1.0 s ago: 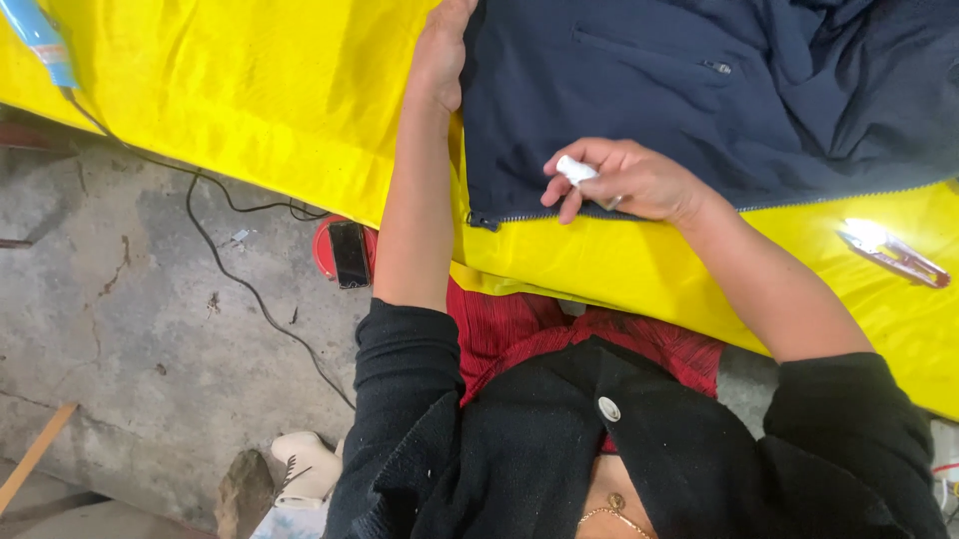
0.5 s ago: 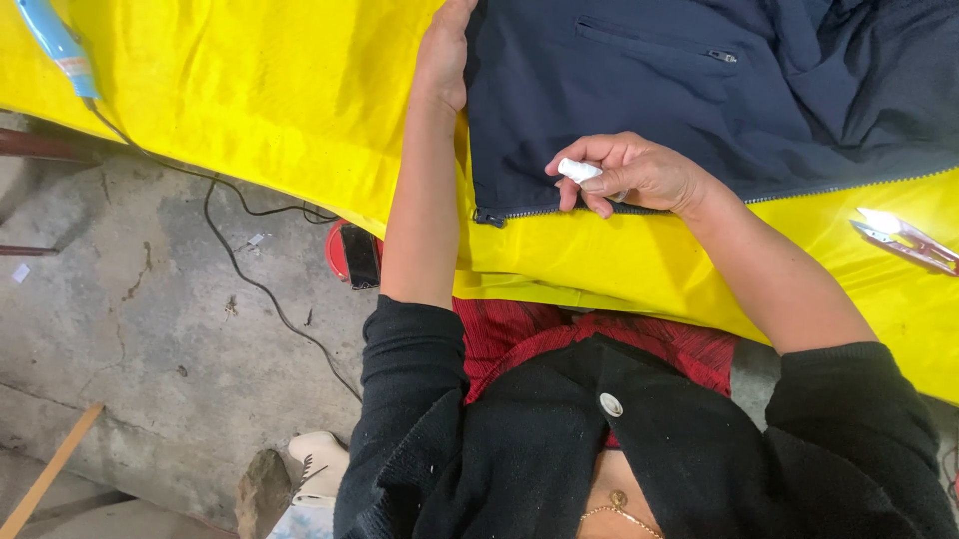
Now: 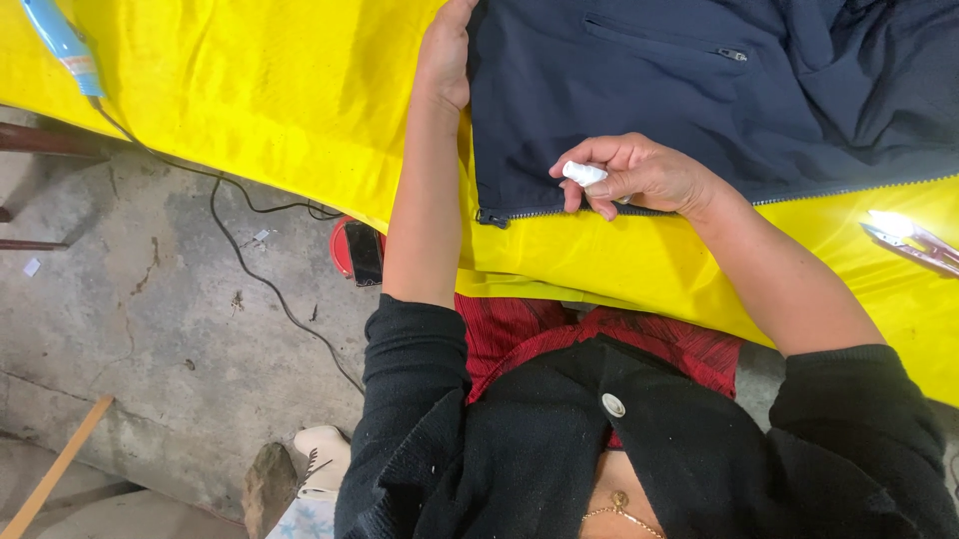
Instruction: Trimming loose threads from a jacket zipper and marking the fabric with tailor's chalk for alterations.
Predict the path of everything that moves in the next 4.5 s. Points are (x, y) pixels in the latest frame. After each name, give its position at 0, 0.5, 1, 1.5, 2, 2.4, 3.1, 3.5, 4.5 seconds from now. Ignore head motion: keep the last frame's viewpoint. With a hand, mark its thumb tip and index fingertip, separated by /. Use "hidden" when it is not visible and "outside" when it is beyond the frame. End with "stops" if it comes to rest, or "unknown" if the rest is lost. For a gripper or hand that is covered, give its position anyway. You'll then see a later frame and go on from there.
small white chalk-like tube: (587, 175) (581, 158) (622, 22) outside (545, 179) (630, 61) (613, 23) (522, 0) (592, 44)
right hand: (589, 189)/(553, 175) (578, 178)/(547, 146) (601, 52)/(592, 1) outside (549, 193)/(516, 179) (613, 80)/(598, 55) (599, 37)/(586, 12) (513, 11)/outside (574, 75)/(566, 41)

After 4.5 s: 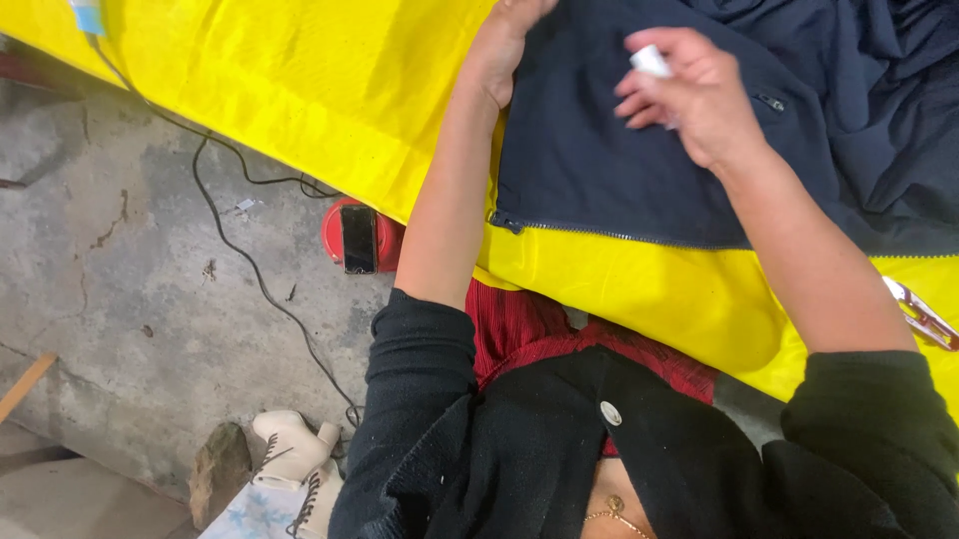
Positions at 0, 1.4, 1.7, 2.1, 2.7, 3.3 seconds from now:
small white chalk-like tube: (652, 66) (697, 2) (713, 36) (703, 28) (557, 130) (583, 228)
right hand: (628, 94)/(624, 58) (663, 22)/outside (682, 45)/(691, 12) (676, 37)/(687, 1) (541, 131)/(536, 118) (566, 246)/(548, 232)

